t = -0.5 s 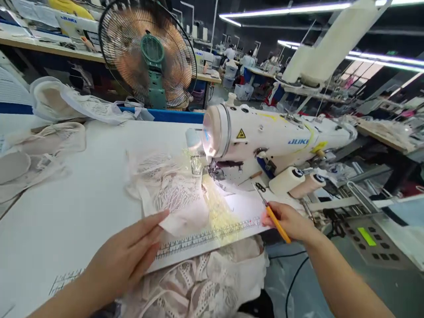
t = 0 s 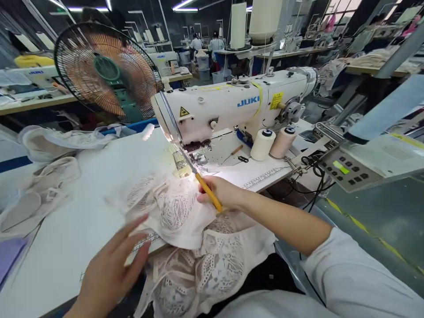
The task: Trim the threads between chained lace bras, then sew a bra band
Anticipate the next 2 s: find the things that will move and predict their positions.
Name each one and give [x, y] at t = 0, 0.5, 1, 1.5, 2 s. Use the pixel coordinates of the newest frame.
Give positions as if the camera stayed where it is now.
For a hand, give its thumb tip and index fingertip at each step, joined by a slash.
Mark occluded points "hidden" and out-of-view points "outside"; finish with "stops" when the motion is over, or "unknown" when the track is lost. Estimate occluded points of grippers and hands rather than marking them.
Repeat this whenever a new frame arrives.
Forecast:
pale pink lace bra: [169, 208] [163, 236] [96, 268] [203, 271] [195, 296]
orange and red handled scissors: [199, 178] [194, 175] [187, 196] [179, 245] [215, 237]
right hand: [195, 201]/[202, 193] [189, 204]/[198, 193] [187, 220]/[194, 205] [204, 248]/[194, 243] [230, 246]/[225, 242]

